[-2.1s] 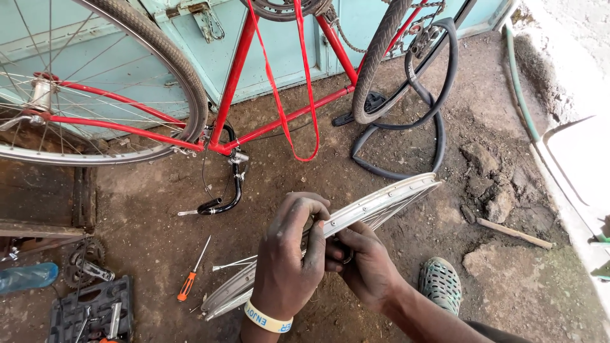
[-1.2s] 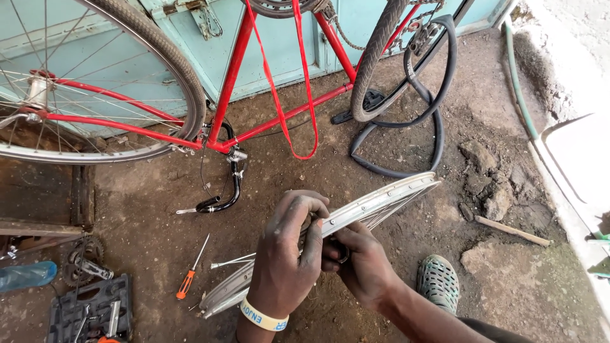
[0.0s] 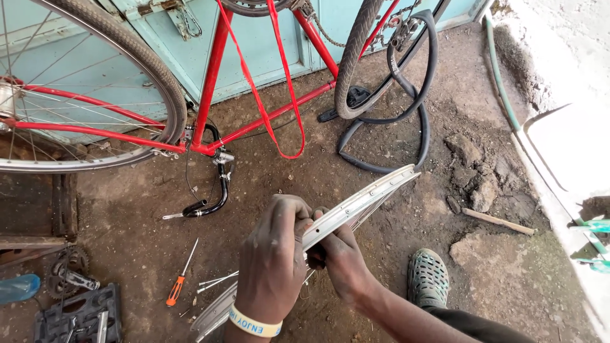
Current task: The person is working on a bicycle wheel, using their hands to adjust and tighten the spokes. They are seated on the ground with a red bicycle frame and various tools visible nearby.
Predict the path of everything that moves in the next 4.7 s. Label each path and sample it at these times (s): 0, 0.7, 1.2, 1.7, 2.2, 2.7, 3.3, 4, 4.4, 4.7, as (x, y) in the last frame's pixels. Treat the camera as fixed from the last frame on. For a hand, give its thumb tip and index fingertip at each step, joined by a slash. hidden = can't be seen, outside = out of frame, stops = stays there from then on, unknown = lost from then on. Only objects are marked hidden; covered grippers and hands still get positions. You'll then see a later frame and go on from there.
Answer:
silver spoked bicycle wheel without tire: (305, 252) (291, 240) (293, 234) stops
left hand: (308, 217)/(303, 222) (293, 221)/(291, 223) (293, 221)/(293, 221) (290, 221)/(292, 220) (293, 220)/(297, 220) (297, 223)/(304, 217) (284, 219)/(298, 220) (287, 220)/(304, 222) (301, 223)/(292, 221) (293, 223)/(309, 208)
right hand: (314, 217)/(314, 238) (300, 228)/(293, 234) (296, 228)/(289, 237) (296, 226)/(291, 237) (295, 226)/(287, 236) (295, 226)/(288, 233) (293, 227)/(289, 238) (292, 227)/(291, 241) (293, 225)/(287, 235) (293, 226)/(283, 230)

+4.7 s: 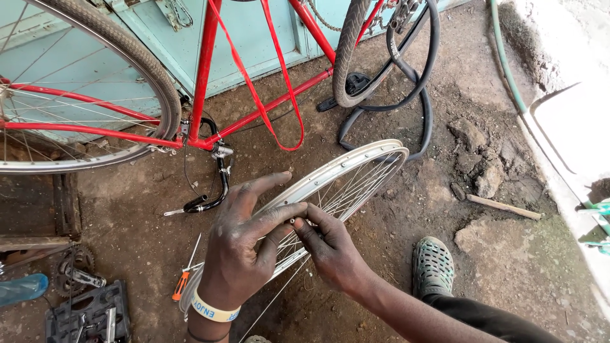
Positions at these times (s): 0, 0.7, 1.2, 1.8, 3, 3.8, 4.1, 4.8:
silver spoked bicycle wheel without tire: (294, 228) (294, 227) (293, 229) (292, 229) (296, 237) (299, 243) stops
left hand: (290, 219)/(307, 203) (271, 219)/(299, 218) (278, 224)/(309, 222) (294, 219)/(273, 186) (300, 218)/(291, 215) (318, 216)/(315, 212) (311, 215)/(312, 210) (311, 217)/(316, 217)
right hand: (292, 220)/(282, 224) (290, 220)/(286, 232) (297, 220)/(293, 229) (294, 218)/(289, 229) (331, 201)/(329, 204) (327, 206)/(331, 212) stops

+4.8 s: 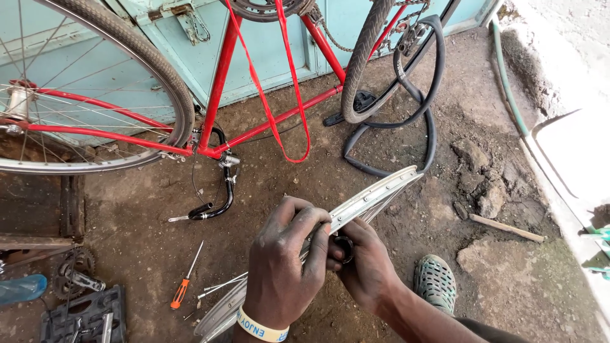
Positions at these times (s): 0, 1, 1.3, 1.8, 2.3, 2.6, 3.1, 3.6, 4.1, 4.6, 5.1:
silver spoked bicycle wheel without tire: (309, 252) (308, 250) (310, 252) (308, 255) (307, 256) (305, 253) (300, 245) stops
small round metal spoke wrench: (343, 250) (338, 253) (338, 256) (334, 264) (327, 279) hidden hidden hidden hidden hidden hidden
left hand: (324, 226)/(328, 227) (304, 231)/(330, 214) (313, 228)/(336, 211) (312, 233)/(334, 227) (313, 229)/(313, 233) (309, 220)/(310, 225) (293, 229)/(306, 230) (290, 228)/(304, 228) (300, 226)/(304, 230) (296, 226)/(302, 229) (304, 226)/(305, 231)
right hand: (335, 220)/(335, 224) (329, 229)/(329, 225) (330, 224)/(330, 230) (322, 228)/(320, 240) (311, 246)/(310, 253) (320, 230)/(313, 239) (314, 233)/(308, 240) (312, 233)/(308, 242) stops

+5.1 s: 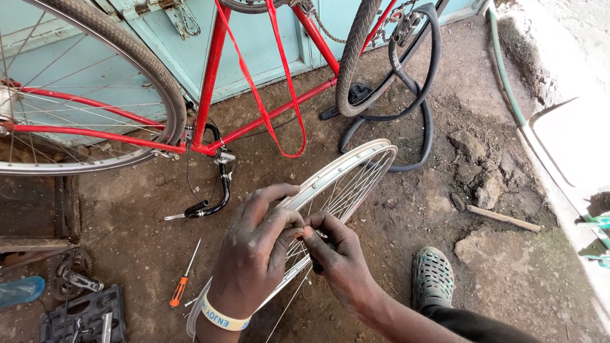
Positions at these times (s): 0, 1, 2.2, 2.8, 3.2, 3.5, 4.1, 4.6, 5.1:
silver spoked bicycle wheel without tire: (294, 238) (293, 238) (292, 241) (292, 241) (292, 240) (296, 240) (311, 233) (339, 223) (330, 230)
left hand: (296, 222)/(297, 227) (304, 233)/(311, 222) (282, 234)/(321, 224) (298, 226)/(305, 224) (286, 234)/(298, 206) (292, 224)/(300, 206) (289, 227)/(292, 215) (301, 220)/(307, 218) (306, 218)/(309, 219)
right hand: (303, 229)/(300, 237) (304, 228)/(300, 234) (302, 232)/(301, 237) (299, 231)/(296, 235) (309, 223)/(301, 235) (329, 205)/(328, 201) (321, 206)/(314, 209) (317, 220)/(311, 213) (313, 219)/(313, 223)

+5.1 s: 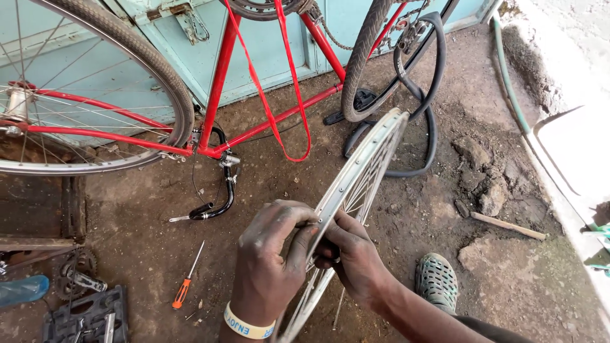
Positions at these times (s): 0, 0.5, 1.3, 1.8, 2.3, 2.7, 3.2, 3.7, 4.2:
silver spoked bicycle wheel without tire: (335, 233) (328, 229) (307, 264) (305, 266) (304, 266) (304, 267) (302, 266) (302, 269) (301, 263)
small round metal spoke wrench: (333, 254) (334, 251) (324, 265) (324, 266) (326, 267) (326, 268) (325, 268) (323, 273) (326, 276)
left hand: (312, 221)/(315, 222) (309, 223)/(310, 228) (309, 231)/(319, 233) (319, 234)/(327, 234) (313, 235)/(324, 237) (310, 235)/(324, 232) (304, 235)/(317, 237) (311, 239)/(314, 241) (301, 231)/(307, 227)
right hand: (318, 223)/(317, 227) (316, 221)/(312, 217) (311, 234)/(316, 242) (312, 240)/(316, 243) (313, 240)/(310, 239) (311, 236)/(314, 241) (312, 247)/(313, 243) (310, 256)/(310, 249) (312, 240)/(303, 244)

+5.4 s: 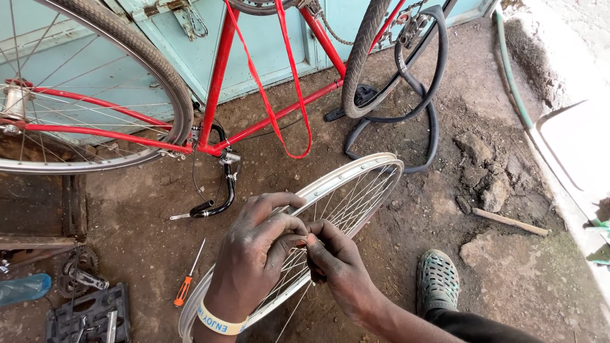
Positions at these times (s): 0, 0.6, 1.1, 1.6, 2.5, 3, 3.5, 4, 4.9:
silver spoked bicycle wheel without tire: (294, 249) (292, 248) (293, 248) (293, 247) (293, 247) (290, 251) (287, 255) (281, 259) (294, 279)
left hand: (306, 230)/(301, 235) (305, 231)/(300, 235) (305, 235)/(307, 234) (299, 231)/(307, 233) (297, 230)/(311, 236) (288, 236)/(319, 228) (321, 240)/(308, 226) (303, 232)/(296, 234) (310, 264)/(303, 260)
right hand: (309, 236)/(303, 245) (304, 238)/(296, 242) (306, 237)/(299, 243) (306, 236)/(300, 243) (306, 236)/(300, 243) (308, 237)/(299, 243) (305, 237)/(306, 242) (307, 233)/(300, 237) (303, 254)/(295, 255)

